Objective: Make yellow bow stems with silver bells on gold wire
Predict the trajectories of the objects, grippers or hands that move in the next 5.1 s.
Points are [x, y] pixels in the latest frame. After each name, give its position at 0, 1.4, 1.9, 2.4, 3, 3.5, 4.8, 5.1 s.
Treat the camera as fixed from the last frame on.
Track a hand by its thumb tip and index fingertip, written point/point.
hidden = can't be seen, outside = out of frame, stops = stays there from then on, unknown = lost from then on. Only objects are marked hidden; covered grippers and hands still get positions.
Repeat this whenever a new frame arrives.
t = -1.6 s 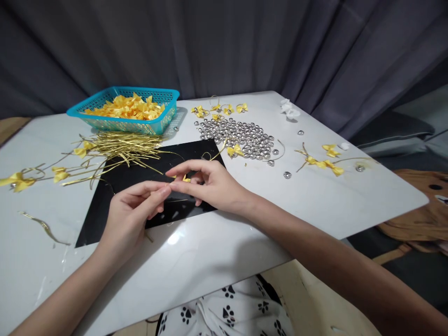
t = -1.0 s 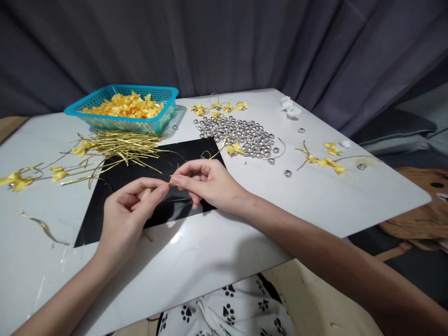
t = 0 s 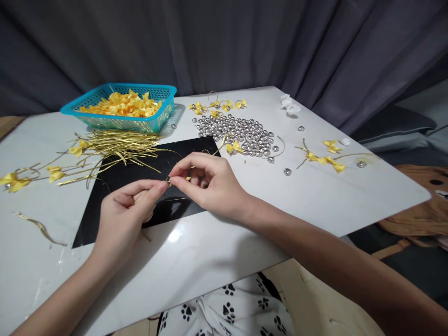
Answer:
right hand: [173, 179]/[173, 180] [166, 182]/[170, 185] [165, 188]/[171, 186] [174, 184]/[174, 183] [171, 187]/[173, 189] [174, 187]/[173, 192] [181, 186]/[176, 195] [179, 186]/[179, 193]

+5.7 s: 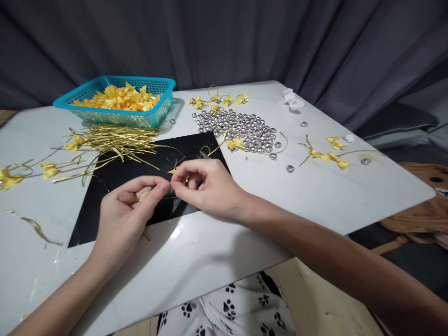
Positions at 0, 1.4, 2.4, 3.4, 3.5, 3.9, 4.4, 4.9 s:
thin gold cord: [169, 184] [168, 179] [169, 190] [170, 175] [170, 174] [170, 180] [161, 181] [161, 181]
left hand: [168, 184]/[163, 187] [166, 181]/[162, 186] [158, 174]/[170, 171] [166, 181]/[168, 177] [165, 182]/[164, 174] [170, 187]/[165, 182] [164, 179]/[164, 187] [162, 180]/[160, 191]
right hand: [174, 187]/[175, 190] [173, 174]/[179, 176] [170, 185]/[176, 188] [178, 176]/[175, 185] [178, 176]/[175, 185] [176, 178]/[174, 187] [161, 188]/[153, 180] [158, 189]/[165, 182]

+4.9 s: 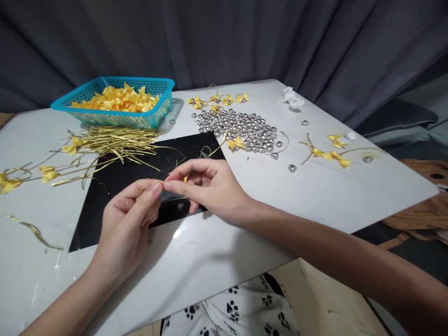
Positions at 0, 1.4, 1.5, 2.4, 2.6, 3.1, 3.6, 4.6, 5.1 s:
left hand: [163, 182]/[161, 193] [163, 183]/[162, 190] [163, 184]/[162, 190] [159, 187]/[159, 185] [163, 188]/[159, 180] [163, 185]/[162, 190] [163, 183]/[164, 192] [165, 186]/[163, 187] [162, 183]/[162, 188]
right hand: [160, 192]/[166, 184] [171, 177]/[174, 175] [171, 179]/[172, 178] [171, 182]/[174, 188] [170, 182]/[174, 188] [170, 184]/[175, 186] [169, 187]/[172, 185] [172, 184]/[173, 192] [172, 181]/[177, 187]

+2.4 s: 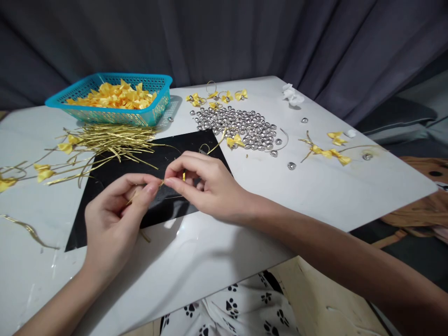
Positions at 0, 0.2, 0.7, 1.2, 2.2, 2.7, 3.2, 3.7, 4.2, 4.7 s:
left hand: [156, 185]/[156, 183] [160, 186]/[155, 178] [160, 183]/[159, 188] [160, 181]/[161, 190] [162, 184]/[160, 186] [159, 181]/[159, 186] [160, 181]/[160, 186] [162, 180]/[163, 189] stops

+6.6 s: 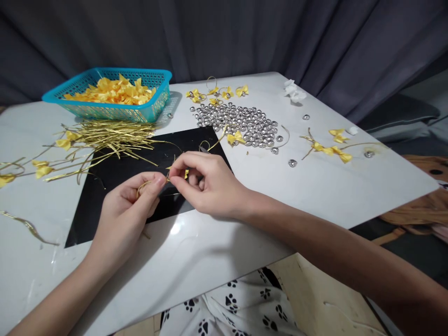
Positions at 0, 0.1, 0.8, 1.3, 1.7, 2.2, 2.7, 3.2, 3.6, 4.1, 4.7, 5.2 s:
thin gold cord: [167, 178] [166, 178] [171, 181] [172, 182] [171, 177] [170, 179] [169, 177] [170, 173] [169, 181] [161, 165] [168, 168] [166, 173]
left hand: [166, 177]/[165, 187] [165, 177]/[165, 185] [169, 181]/[168, 188] [170, 179]/[168, 187] [167, 178]/[164, 186] [168, 179]/[164, 187] [167, 178]/[164, 187] [164, 175]/[159, 187] [168, 175]/[163, 190] [140, 161]/[137, 173] [158, 170]/[159, 171] [157, 174]/[154, 185]
right hand: [174, 178]/[174, 183] [173, 181]/[174, 185] [179, 182]/[178, 192] [175, 183]/[183, 187] [176, 177]/[182, 181] [178, 166]/[178, 166] [174, 168]/[177, 172] [196, 149]/[196, 151] [170, 178]/[175, 184] [187, 160]/[190, 164] [183, 166]/[185, 170] [188, 169]/[189, 172]

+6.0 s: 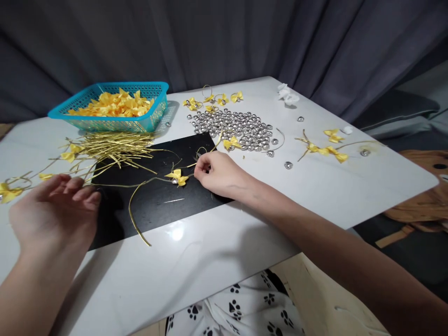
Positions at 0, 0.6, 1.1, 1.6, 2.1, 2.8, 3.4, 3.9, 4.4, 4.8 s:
thin gold cord: [140, 184] [166, 182] [158, 187] [148, 196] [164, 190] [159, 187] [159, 191] [161, 184] [157, 177] [145, 179]
left hand: [76, 183]/[61, 183] [161, 188]/[168, 194] [145, 179]/[146, 177] [143, 179]/[137, 167] [169, 196]/[166, 173] [144, 183]/[150, 191] [146, 179]/[141, 170] [174, 199]/[156, 164] [156, 188]/[143, 162] [137, 176]/[117, 160]
right hand: [201, 179]/[197, 180] [178, 174]/[179, 178] [168, 196]/[172, 200] [169, 193]/[173, 197] [159, 187]/[167, 187] [169, 190]/[172, 197] [172, 190]/[175, 198] [157, 189]/[158, 195] [167, 187]/[170, 195] [172, 189]/[175, 196]

